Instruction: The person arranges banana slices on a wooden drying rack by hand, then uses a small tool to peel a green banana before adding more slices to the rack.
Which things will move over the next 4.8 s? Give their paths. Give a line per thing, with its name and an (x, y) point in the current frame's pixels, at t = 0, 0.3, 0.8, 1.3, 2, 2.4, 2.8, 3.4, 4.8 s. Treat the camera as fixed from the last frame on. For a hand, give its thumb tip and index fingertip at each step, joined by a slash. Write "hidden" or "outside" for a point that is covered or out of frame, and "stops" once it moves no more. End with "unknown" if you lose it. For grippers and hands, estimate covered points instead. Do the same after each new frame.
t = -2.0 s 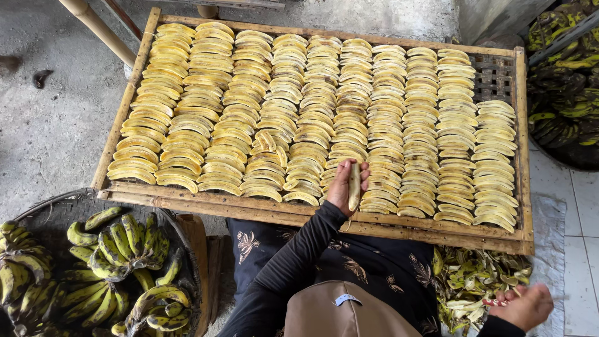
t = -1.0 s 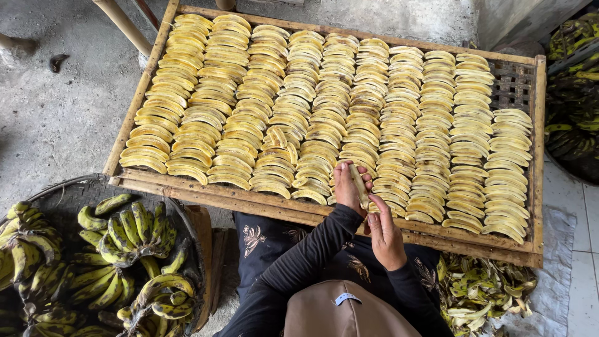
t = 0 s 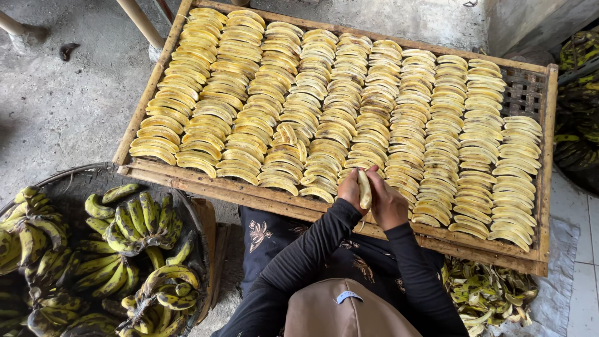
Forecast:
small knife: hidden hidden (432, 217) (420, 216) (416, 216) (368, 211) (370, 213) (381, 186) hidden
peeled banana: (364, 189) (348, 180) (330, 170) stops
banana: hidden hidden hidden (166, 219) (164, 206) (342, 202) (360, 209) (372, 188) (376, 200)
left hand: (353, 170)/(364, 169) (345, 157)/(347, 158) (201, 187)/(193, 179) (171, 241)/(170, 232) (173, 216)/(167, 202) (346, 213)/(343, 195) (368, 217)/(361, 197) (373, 195)/(376, 178) (368, 197)/(380, 190)
right hand: (371, 187)/(370, 171) (384, 180)/(374, 160) (432, 226)/(439, 212) (422, 227)/(425, 214) (416, 225)/(417, 213) (373, 225)/(372, 200) (375, 223)/(377, 203) (384, 196)/(382, 190) (382, 209)/(389, 202)

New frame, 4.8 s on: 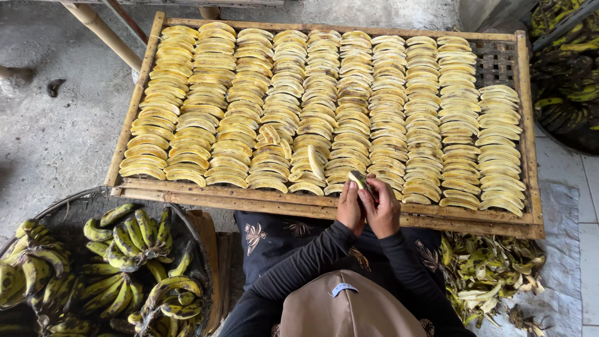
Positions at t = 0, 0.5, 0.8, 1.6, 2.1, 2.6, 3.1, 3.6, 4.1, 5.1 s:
small knife: hidden (382, 189) hidden hidden (358, 200) (358, 199) (377, 194) (393, 190) (407, 187) (421, 198)
banana: (359, 183) (357, 199) (363, 198) (344, 181) (346, 179) (347, 180) (358, 190) (356, 190) (346, 183) (327, 167)
left hand: (352, 182)/(363, 174) (354, 190)/(359, 182) (365, 196)/(357, 176) (332, 161)/(342, 153) (331, 159)/(340, 156) (333, 160)/(341, 159) (349, 168)/(361, 170) (351, 171)/(363, 172) (336, 147)/(330, 138) (163, 235)/(152, 232)
right hand: (365, 191)/(371, 183) (367, 192)/(367, 194) (373, 196)/(374, 196) (532, 250)/(527, 243) (362, 210)/(359, 192) (361, 206)/(361, 190) (368, 197)/(368, 181) (367, 188)/(366, 173) (410, 195)/(414, 179) (421, 207)/(424, 196)

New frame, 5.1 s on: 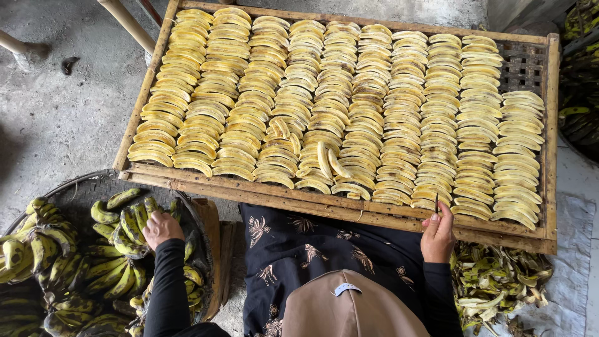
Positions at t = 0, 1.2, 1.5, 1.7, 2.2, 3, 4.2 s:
small knife: (436, 205) (363, 195) (367, 195) (364, 194) (381, 193) hidden (420, 209)
banana: (153, 210) (356, 194) (360, 196) (358, 195) (360, 210) (357, 202) (379, 215)
left hand: (170, 224)/(160, 219) (355, 204)/(348, 183) (358, 204)/(351, 186) (353, 202)/(350, 185) (363, 214)/(358, 195) (342, 187)/(355, 176) (380, 206)/(378, 189)
right hand: (435, 214)/(440, 203) (367, 203)/(366, 183) (370, 204)/(368, 189) (368, 204)/(368, 193) (389, 203)/(379, 207) (505, 241)/(521, 238) (403, 212)/(403, 213)

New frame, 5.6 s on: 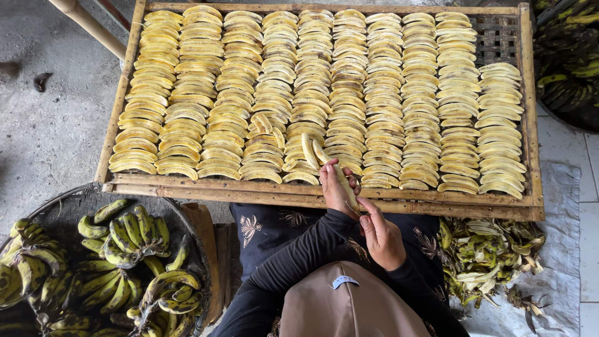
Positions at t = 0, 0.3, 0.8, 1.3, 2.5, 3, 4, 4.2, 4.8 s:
small knife: hidden hidden hidden (351, 173) (427, 186) (426, 189) (417, 186) (389, 186) (344, 175)
banana: (345, 188) (351, 190) (358, 197) (356, 197) (315, 149) stops
banana: hidden hidden hidden hidden (133, 220) (130, 220) (113, 230) (183, 180) (338, 172)
left hand: (330, 166)/(336, 162) (335, 168)/(342, 165) (345, 175)/(356, 174) (344, 176)/(358, 175) (145, 228)/(124, 227) (151, 226)/(139, 217) (106, 221)/(95, 231) (203, 183)/(185, 174) (340, 179)/(333, 160)
right hand: (363, 216)/(361, 197) (365, 212)/(364, 194) (368, 200)/(366, 182) (370, 192)/(361, 175) (429, 200)/(433, 187) (427, 201)/(430, 190) (417, 196)/(418, 185) (389, 193)/(383, 179) (348, 184)/(348, 163)

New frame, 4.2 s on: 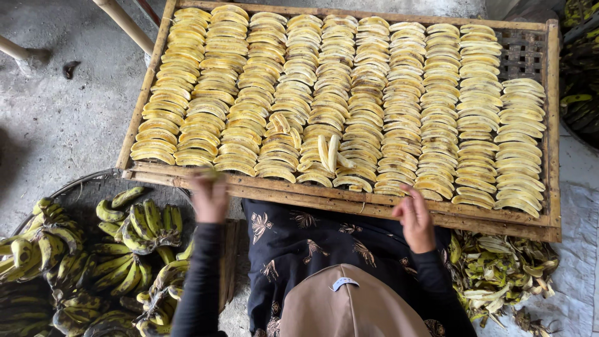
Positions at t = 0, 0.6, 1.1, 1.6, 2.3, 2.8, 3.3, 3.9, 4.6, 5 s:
small knife: (405, 194) (362, 180) (364, 173) (414, 173) (401, 177) (391, 179) (397, 179) (410, 177) (548, 271) (485, 216)
banana: (203, 175) (356, 176) (362, 176) (341, 160) (366, 179) (371, 188) (371, 193) (377, 195) (359, 190) (357, 184)
banana peel: hidden hidden hidden hidden hidden hidden hidden (392, 193) (562, 255) hidden
left hand: (222, 180)/(205, 169) (357, 184)/(353, 164) (363, 184)/(358, 166) (330, 160)/(333, 143) (347, 163)/(359, 154) (357, 173)/(375, 168) (363, 175)/(365, 170) (382, 192)/(380, 173) (351, 170)/(363, 168) (346, 164)/(352, 160)
right hand: (405, 200)/(400, 187) (366, 189)/(367, 168) (369, 181)/(371, 172) (418, 181)/(409, 182) (456, 208)/(463, 198) (381, 185)/(385, 187) (384, 186)/(383, 185) (398, 180)/(390, 181) (582, 254)/(571, 251) (488, 216)/(479, 206)

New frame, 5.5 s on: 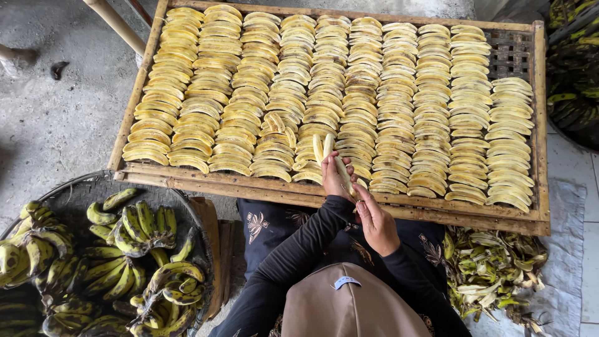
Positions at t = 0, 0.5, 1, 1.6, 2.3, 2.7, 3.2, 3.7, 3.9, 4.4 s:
small knife: hidden hidden hidden hidden (446, 198) (493, 212) (482, 203) stops
banana: (343, 176) (350, 179) (360, 188) (363, 191) (344, 152) stops
green banana: (133, 225) (133, 225) (133, 225) (133, 225) (133, 225) (133, 225) (133, 225) (121, 221) (124, 226) (117, 227)
left hand: (330, 158)/(335, 154) (336, 159)/(344, 156) (348, 168)/(357, 167) (355, 172)/(367, 174) (274, 153)/(269, 143) (160, 229)/(138, 221) (165, 225)/(143, 222) (141, 224)/(124, 219) (146, 223)/(136, 218) (135, 222)/(112, 225)
right hand: (359, 203)/(357, 184) (360, 199)/(358, 181) (369, 188)/(367, 172) (386, 190)/(378, 172) (448, 203)/(455, 190) (489, 221)/(495, 213) (479, 213)/(482, 205) stops

